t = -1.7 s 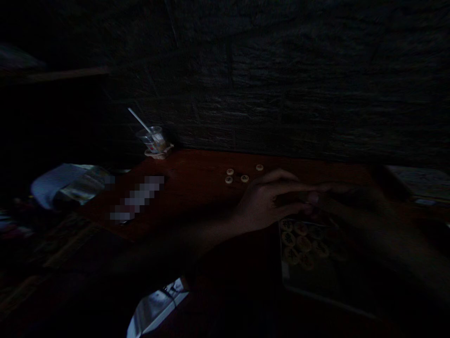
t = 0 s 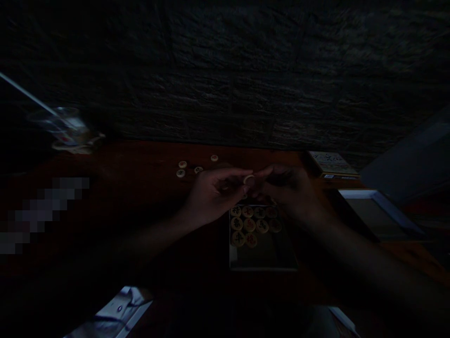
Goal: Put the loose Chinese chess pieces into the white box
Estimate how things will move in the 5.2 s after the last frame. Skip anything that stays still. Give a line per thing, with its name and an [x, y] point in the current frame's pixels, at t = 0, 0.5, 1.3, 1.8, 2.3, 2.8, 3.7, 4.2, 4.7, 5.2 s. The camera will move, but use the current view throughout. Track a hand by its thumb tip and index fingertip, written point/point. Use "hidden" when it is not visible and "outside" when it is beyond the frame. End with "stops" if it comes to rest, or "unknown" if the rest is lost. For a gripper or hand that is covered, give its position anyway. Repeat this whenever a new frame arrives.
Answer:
left hand: [251, 187]/[253, 173] [251, 179]/[254, 171] [254, 188]/[255, 172] [251, 178]/[251, 175] [251, 182]/[251, 173] [253, 186]/[252, 176] [254, 185]/[249, 174] [251, 178]/[250, 171] [247, 174]/[247, 168] [249, 176]/[248, 165]
right hand: [248, 183]/[251, 182] [246, 189]/[248, 178] [249, 177]/[249, 177] [248, 187]/[250, 176] [252, 175]/[248, 172] [249, 181]/[250, 176] [247, 188]/[249, 176] [251, 174]/[247, 178] [248, 185]/[246, 176] [248, 188]/[246, 174]

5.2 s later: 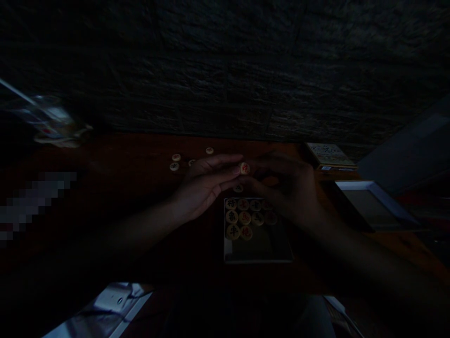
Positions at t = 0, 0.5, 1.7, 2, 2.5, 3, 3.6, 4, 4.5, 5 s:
round wooden chess piece with red character: [245, 169] [259, 161] hidden hidden hidden hidden hidden hidden hidden hidden
left hand: [244, 168]/[243, 156] [225, 155]/[233, 159] [233, 158]/[237, 167] [232, 158]/[237, 167] [231, 157]/[237, 167] [228, 153]/[231, 162] [229, 165]/[232, 166] [217, 152]/[221, 152] [207, 136]/[210, 138] [179, 117]/[183, 117]
right hand: [243, 180]/[241, 166] [260, 164]/[256, 161] [273, 228]/[251, 220] [265, 236]/[246, 236] [259, 239]/[246, 242] [283, 183]/[279, 187] [285, 167]/[279, 168] [279, 178]/[272, 179] [271, 176]/[265, 176] [264, 174]/[263, 176]

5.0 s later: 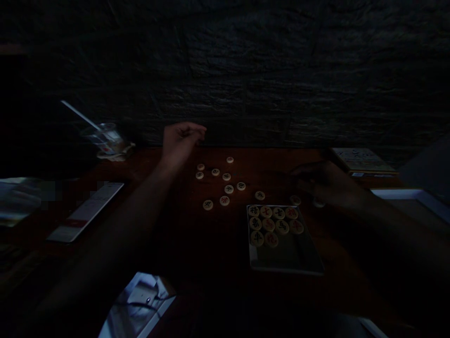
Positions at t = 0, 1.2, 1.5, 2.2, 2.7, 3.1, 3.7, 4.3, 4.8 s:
round wooden chess piece with red character: hidden hidden hidden hidden hidden hidden hidden [274, 182] [277, 195]
round wooden chess piece with black character: [260, 195] [260, 195] [260, 195] [260, 195] [260, 195] [260, 195] [262, 172] [255, 179] [250, 184]
left hand: [205, 132]/[208, 133] [225, 169]/[227, 169] [225, 170]/[228, 169] [222, 165]/[225, 168] [243, 188]/[245, 185] [259, 197]/[267, 191] [264, 173]/[263, 166] [264, 176]/[263, 168] [249, 187]/[246, 186]
right hand: [286, 182]/[285, 184] [287, 182]/[286, 184] [289, 181]/[286, 183] [303, 182]/[297, 182] [292, 186]/[285, 182] [287, 184]/[283, 184] [275, 181]/[270, 178] [271, 180]/[271, 180] [281, 186]/[274, 185]

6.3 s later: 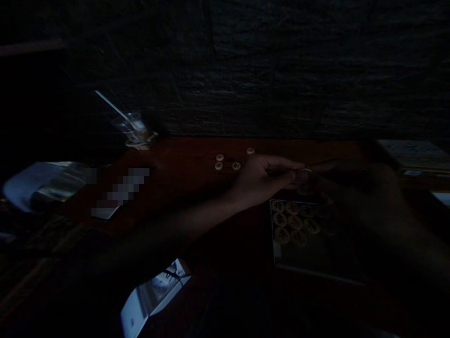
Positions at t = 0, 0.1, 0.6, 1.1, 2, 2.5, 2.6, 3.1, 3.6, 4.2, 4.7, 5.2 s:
left hand: [305, 177]/[308, 171] [308, 183]/[308, 172] [306, 170]/[301, 167] [317, 188]/[308, 173] [315, 188]/[309, 172] [308, 173]/[304, 163] [311, 180]/[307, 165] [314, 182]/[306, 169] [312, 168]/[305, 165] [317, 184]/[306, 173] [314, 171]/[308, 166] [318, 182]/[307, 167]

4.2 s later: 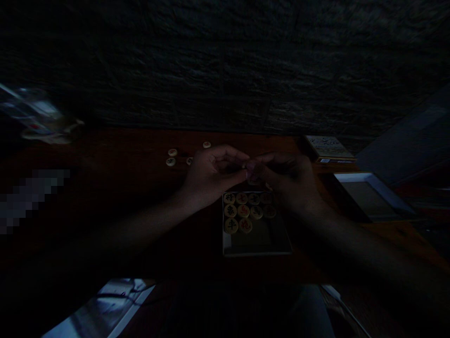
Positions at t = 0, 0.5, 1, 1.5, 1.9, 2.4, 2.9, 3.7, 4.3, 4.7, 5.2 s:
left hand: [258, 173]/[250, 164] [254, 160]/[251, 157] [258, 171]/[251, 157] [250, 166]/[254, 161] [252, 174]/[254, 163] [254, 163]/[251, 159] [254, 171]/[254, 161] [253, 163]/[251, 159] [252, 160]/[251, 155] [254, 164]/[254, 161] [254, 161]/[256, 170]
right hand: [246, 164]/[247, 167] [245, 168]/[250, 166] [248, 159]/[245, 164] [247, 170]/[250, 165] [244, 165]/[249, 168] [245, 164]/[244, 164] [245, 166]/[249, 167] [246, 164]/[247, 165] [245, 170]/[248, 159] [247, 176]/[243, 161] [245, 181]/[241, 163]

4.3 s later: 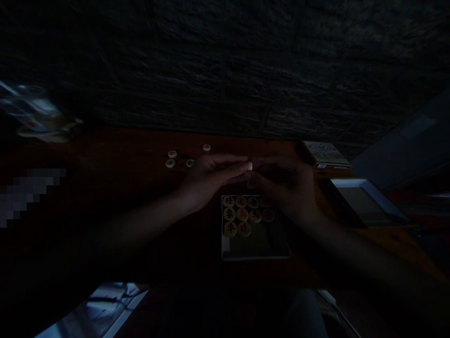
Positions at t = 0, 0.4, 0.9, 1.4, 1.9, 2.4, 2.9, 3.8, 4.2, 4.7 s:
round wooden chess piece with black character: [249, 166] [250, 169] [249, 174] [252, 174] [251, 174] [253, 175] [250, 169] [249, 171] [248, 168] [249, 167]
left hand: [253, 164]/[252, 158] [255, 168]/[254, 165] [254, 164]/[256, 173] [256, 172]/[255, 175] [258, 175]/[256, 174] [257, 172]/[257, 173] [254, 167]/[254, 168] [253, 172]/[257, 166] [253, 175]/[257, 159] [252, 170]/[254, 157]
right hand: [245, 173]/[248, 162] [247, 179]/[243, 164] [245, 184]/[241, 166] [247, 183]/[240, 163] [246, 186]/[240, 165] [251, 183]/[242, 165] [246, 176]/[243, 164] [245, 174]/[248, 175] [248, 171]/[247, 165] [248, 169]/[245, 166]

